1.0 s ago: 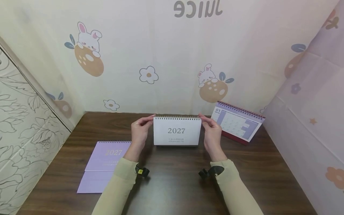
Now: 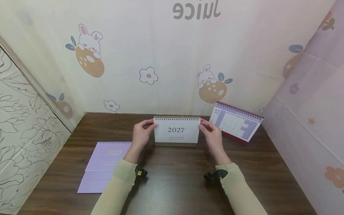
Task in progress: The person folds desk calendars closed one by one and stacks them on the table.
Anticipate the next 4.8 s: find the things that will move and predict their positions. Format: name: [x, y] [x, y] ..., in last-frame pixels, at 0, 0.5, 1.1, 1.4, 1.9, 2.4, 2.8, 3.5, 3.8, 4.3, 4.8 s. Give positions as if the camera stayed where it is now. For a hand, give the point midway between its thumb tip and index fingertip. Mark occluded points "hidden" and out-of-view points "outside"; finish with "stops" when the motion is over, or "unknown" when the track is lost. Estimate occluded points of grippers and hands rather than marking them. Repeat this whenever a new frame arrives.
white desk calendar with tan base: [177, 131] [177, 132] [177, 132] [177, 137] [176, 151] [176, 154] [177, 154] [178, 150] [177, 151] [176, 154] [175, 157]
left hand: [161, 123] [161, 128] [160, 134] [159, 137] [157, 151] [157, 161] [156, 163] [157, 160] [159, 153] stops
right hand: [204, 124] [203, 130] [203, 135] [204, 140] [205, 154] [204, 163] [204, 165] [206, 161] [206, 158] [204, 156] [203, 158]

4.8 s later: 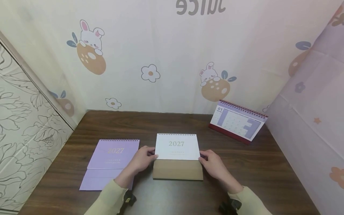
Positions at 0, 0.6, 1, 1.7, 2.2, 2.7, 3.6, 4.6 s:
left hand: [162, 154] [160, 155] [166, 159] [177, 167] [176, 167] [172, 158] [164, 154] [159, 151]
right hand: [205, 157] [206, 157] [202, 164] [194, 171] [194, 171] [197, 164] [206, 161] [202, 153]

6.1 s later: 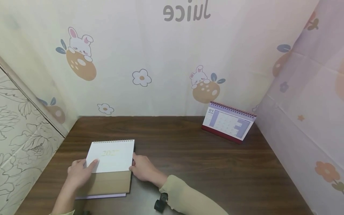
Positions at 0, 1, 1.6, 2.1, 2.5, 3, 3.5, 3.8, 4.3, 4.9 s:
red desk calendar: [229, 122] [229, 122] [229, 122] [229, 122] [229, 122] [229, 122] [231, 123] [231, 124] [232, 122] [235, 118]
left hand: [93, 160] [112, 150] [168, 143] [196, 130] [206, 114] [217, 105] [219, 105] [220, 104] [222, 101] [220, 100]
right hand: [136, 162] [146, 159] [183, 146] [233, 140] [263, 132] [264, 122] [264, 123] [265, 124] [269, 119] [270, 120]

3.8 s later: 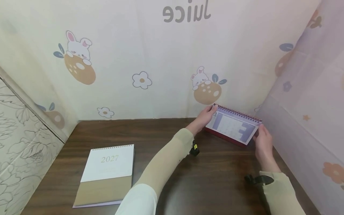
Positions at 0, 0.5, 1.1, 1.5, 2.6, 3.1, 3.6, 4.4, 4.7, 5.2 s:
red desk calendar: [234, 125] [235, 123] [238, 119] [233, 126] [233, 127] [233, 127] [233, 126] [198, 124] [183, 125] [173, 132]
left hand: [222, 105] [224, 102] [223, 101] [217, 100] [220, 109] [221, 110] [219, 112] [183, 113] [167, 117] [158, 125]
right hand: [269, 124] [273, 119] [274, 120] [270, 125] [268, 130] [265, 128] [265, 128] [228, 120] [211, 120] [200, 125]

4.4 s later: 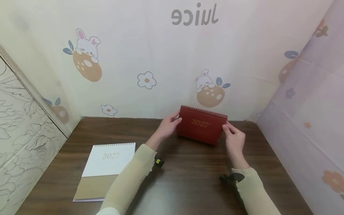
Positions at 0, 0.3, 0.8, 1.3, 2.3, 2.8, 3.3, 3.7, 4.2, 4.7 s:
red desk calendar: [201, 125] [186, 126] [176, 132] [176, 132] [177, 132] [178, 129] [176, 137] [177, 140] [177, 142] [177, 142]
left hand: [186, 114] [171, 117] [161, 124] [163, 130] [161, 140] [163, 135] [163, 133] [164, 136] [164, 140] [172, 145]
right hand: [230, 123] [214, 122] [202, 127] [201, 135] [201, 140] [204, 134] [202, 136] [202, 139] [202, 141] [195, 146]

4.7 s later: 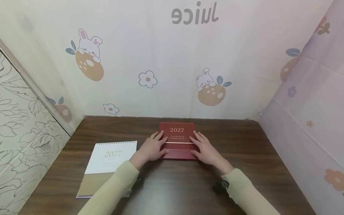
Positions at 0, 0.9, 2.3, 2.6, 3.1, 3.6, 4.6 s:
left hand: [173, 144] [177, 151] [167, 137] [166, 133] [167, 133] [161, 135] unknown

